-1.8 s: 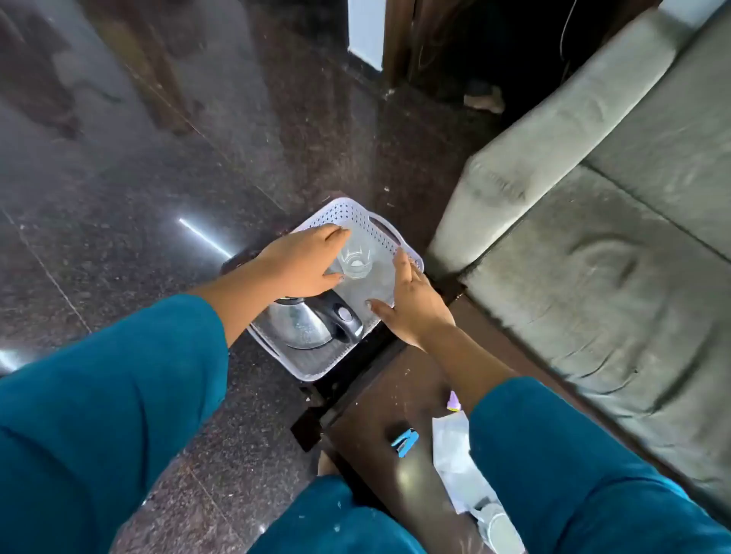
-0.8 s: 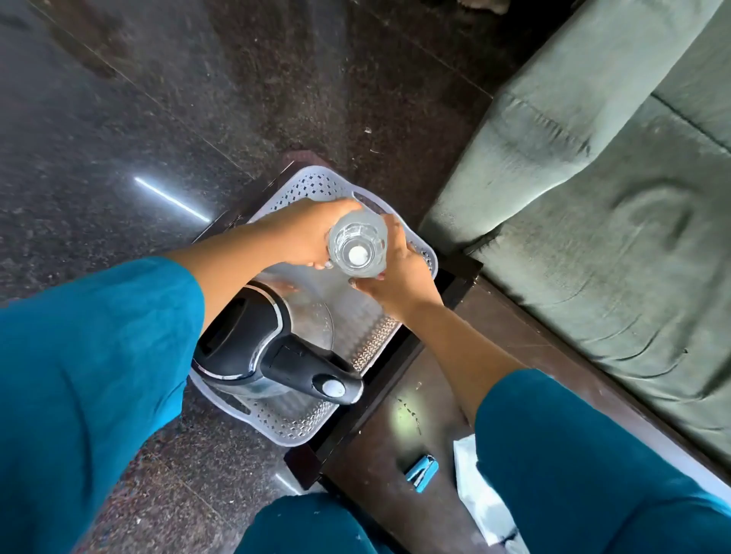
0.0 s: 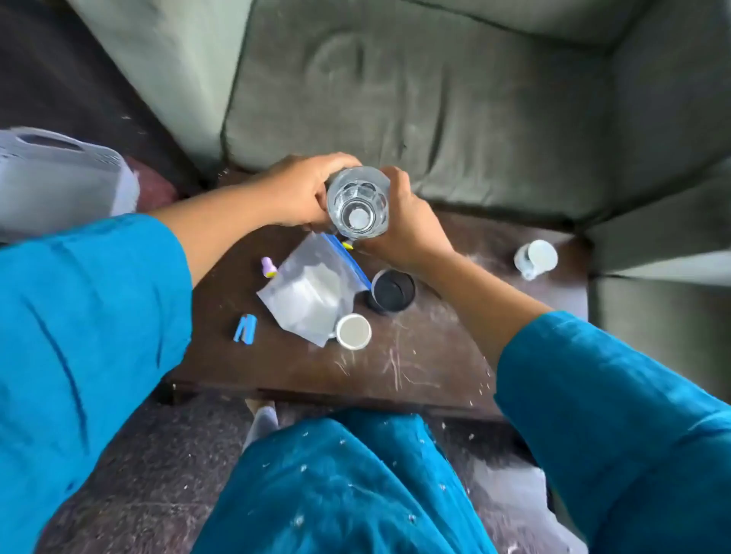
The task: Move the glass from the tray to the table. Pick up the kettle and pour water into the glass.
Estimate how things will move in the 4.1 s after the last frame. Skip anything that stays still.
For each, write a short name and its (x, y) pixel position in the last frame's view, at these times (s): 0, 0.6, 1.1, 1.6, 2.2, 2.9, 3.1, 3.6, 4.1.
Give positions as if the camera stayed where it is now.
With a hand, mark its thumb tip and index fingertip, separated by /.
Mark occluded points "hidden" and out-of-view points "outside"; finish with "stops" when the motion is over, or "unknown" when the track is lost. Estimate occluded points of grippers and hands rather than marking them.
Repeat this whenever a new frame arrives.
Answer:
clear drinking glass: (359, 203) (462, 315) (438, 315) (434, 304) stops
steel kettle with black lid and handle: (17, 279) (17, 279) (17, 279) (17, 279) (17, 279) (17, 279) (17, 279) outside outside
left hand: (328, 230)/(363, 181) (454, 334)/(471, 291) (429, 318)/(444, 292) (420, 303)/(428, 284) (383, 238)/(395, 208) outside outside outside outside
right hand: (347, 235)/(380, 182) (459, 341)/(484, 295) (438, 334)/(455, 301) (433, 323)/(452, 286) (422, 249)/(425, 224) outside outside outside outside

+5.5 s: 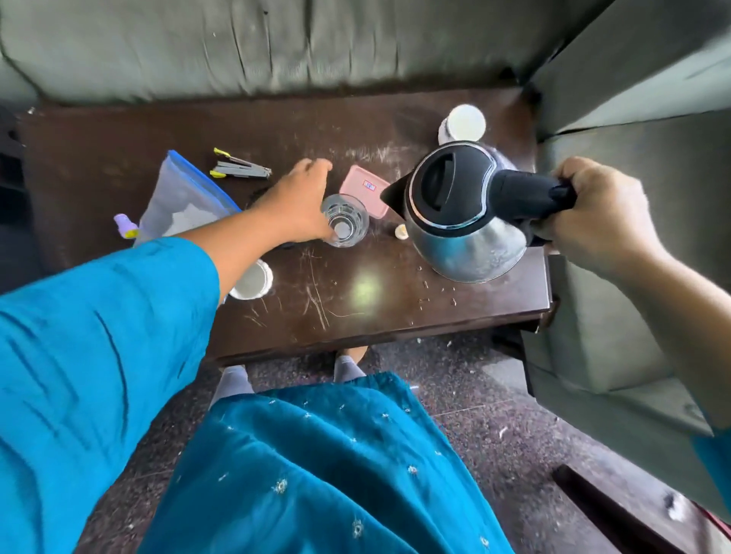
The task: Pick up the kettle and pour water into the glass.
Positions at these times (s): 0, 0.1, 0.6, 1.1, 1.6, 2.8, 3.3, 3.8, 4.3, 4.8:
steel kettle with black lid and handle: (466, 212) (453, 215) (434, 236) (430, 234) (434, 242) (437, 252) (436, 253) (433, 260) (437, 262) (424, 260)
left hand: (338, 241)/(326, 167) (336, 254)/(329, 177) (336, 255)/(325, 186) (338, 247)/(320, 197) (335, 245)/(318, 192) (334, 246)/(317, 204) (334, 245)/(318, 204) (336, 245)/(319, 203) (334, 244)/(318, 205) (359, 252)/(371, 216)
right hand: (536, 220)/(541, 195) (515, 216)/(520, 193) (467, 226)/(482, 209) (441, 217)/(452, 198) (428, 220)/(434, 202) (409, 219)/(439, 206) (407, 221)/(437, 209) (429, 224)/(439, 211) (429, 228)/(437, 218) (449, 267)/(485, 251)

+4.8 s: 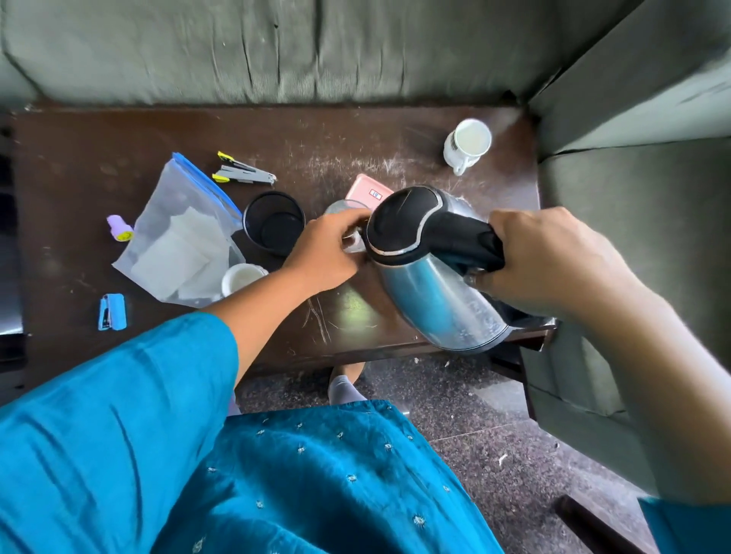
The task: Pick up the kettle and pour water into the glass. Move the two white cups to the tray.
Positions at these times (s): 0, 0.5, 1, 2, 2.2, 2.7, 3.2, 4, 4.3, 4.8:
steel kettle with black lid and handle: (437, 265) (344, 182) outside outside outside outside stops
left hand: (369, 256)/(382, 220) (190, 141)/(181, 63) unknown
right hand: (468, 269)/(509, 249) (428, 191)/(477, 145) outside outside outside outside (102, 206)/(130, 163) (225, 325)/(216, 266) (249, 313)/(220, 267) (239, 305)/(223, 251)

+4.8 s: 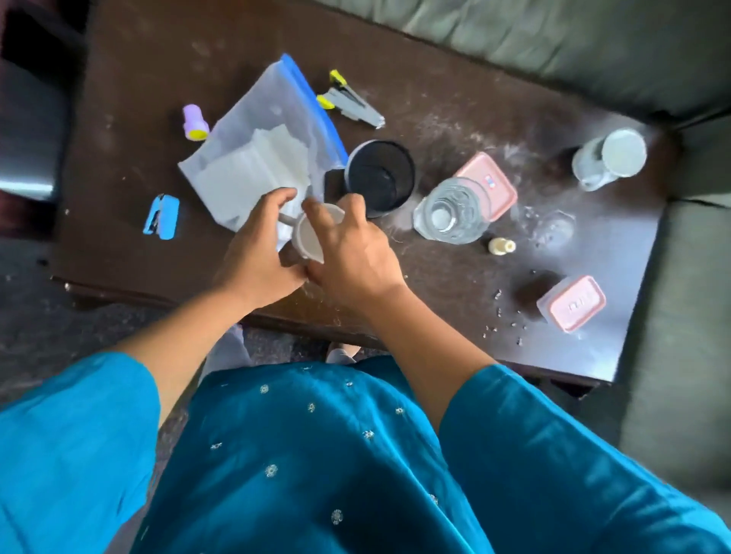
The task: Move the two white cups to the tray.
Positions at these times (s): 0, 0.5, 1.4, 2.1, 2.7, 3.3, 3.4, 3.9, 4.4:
white cup: (316, 232) (451, 229) (551, 160) outside hidden outside outside outside outside
white cup: (611, 158) (611, 158) (611, 158) (548, 31) outside outside outside outside outside
left hand: (317, 265)/(296, 193) (423, 261)/(413, 206) (525, 192)/(505, 157) (514, 67)/(468, 72) outside outside outside outside outside
right hand: (310, 262)/(310, 194) (428, 255)/(457, 183) (556, 172)/(635, 128) (539, 69)/outside outside outside outside outside outside

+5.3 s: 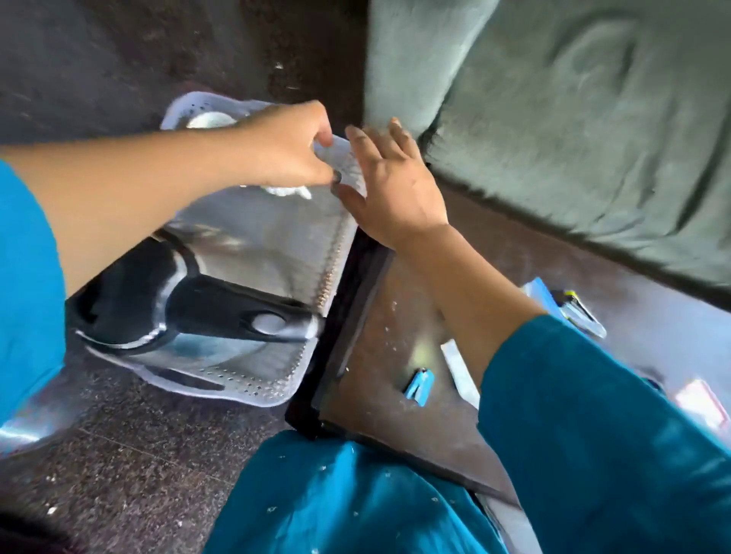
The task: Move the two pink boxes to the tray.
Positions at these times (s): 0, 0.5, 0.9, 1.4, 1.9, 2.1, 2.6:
small pink-lidded box: (711, 409) (711, 409) (711, 409) (711, 409) (694, 397) (705, 395) outside
left hand: (336, 178)/(329, 149) (664, 372)/(680, 331) (709, 445)/(725, 415) (702, 406)/(718, 384) (685, 383)/(699, 365) (685, 385)/(717, 368) outside
right hand: (338, 180)/(355, 120) (660, 367)/(697, 332) outside (697, 418)/(717, 387) (726, 409)/(728, 398) outside/(723, 401) outside

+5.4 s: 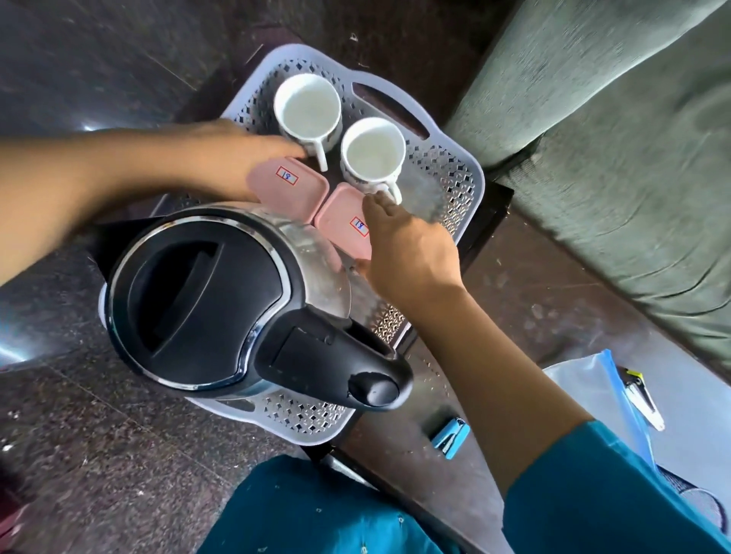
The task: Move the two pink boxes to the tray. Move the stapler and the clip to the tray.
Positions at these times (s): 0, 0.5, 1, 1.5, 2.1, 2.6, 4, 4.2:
small pink-lidded box: (288, 187) (338, 210) hidden hidden hidden hidden hidden hidden
small pink-lidded box: (349, 222) (401, 245) hidden hidden hidden hidden hidden hidden
grey and yellow stapler: (640, 396) (640, 396) (640, 396) (640, 396) (627, 391) (621, 393) (572, 386) (569, 391)
left hand: (262, 208)/(301, 150) (467, 235)/(486, 211) (698, 478)/(705, 418) (600, 434)/(608, 390) (511, 380)/(537, 360) (476, 381)/(502, 350) (476, 392)/(491, 362) (489, 428)/(481, 396)
right hand: (366, 251)/(366, 207) (514, 254)/(512, 245) outside outside (629, 420)/(645, 376) (647, 411)/(641, 380) (587, 410)/(581, 390) (581, 415)/(577, 395)

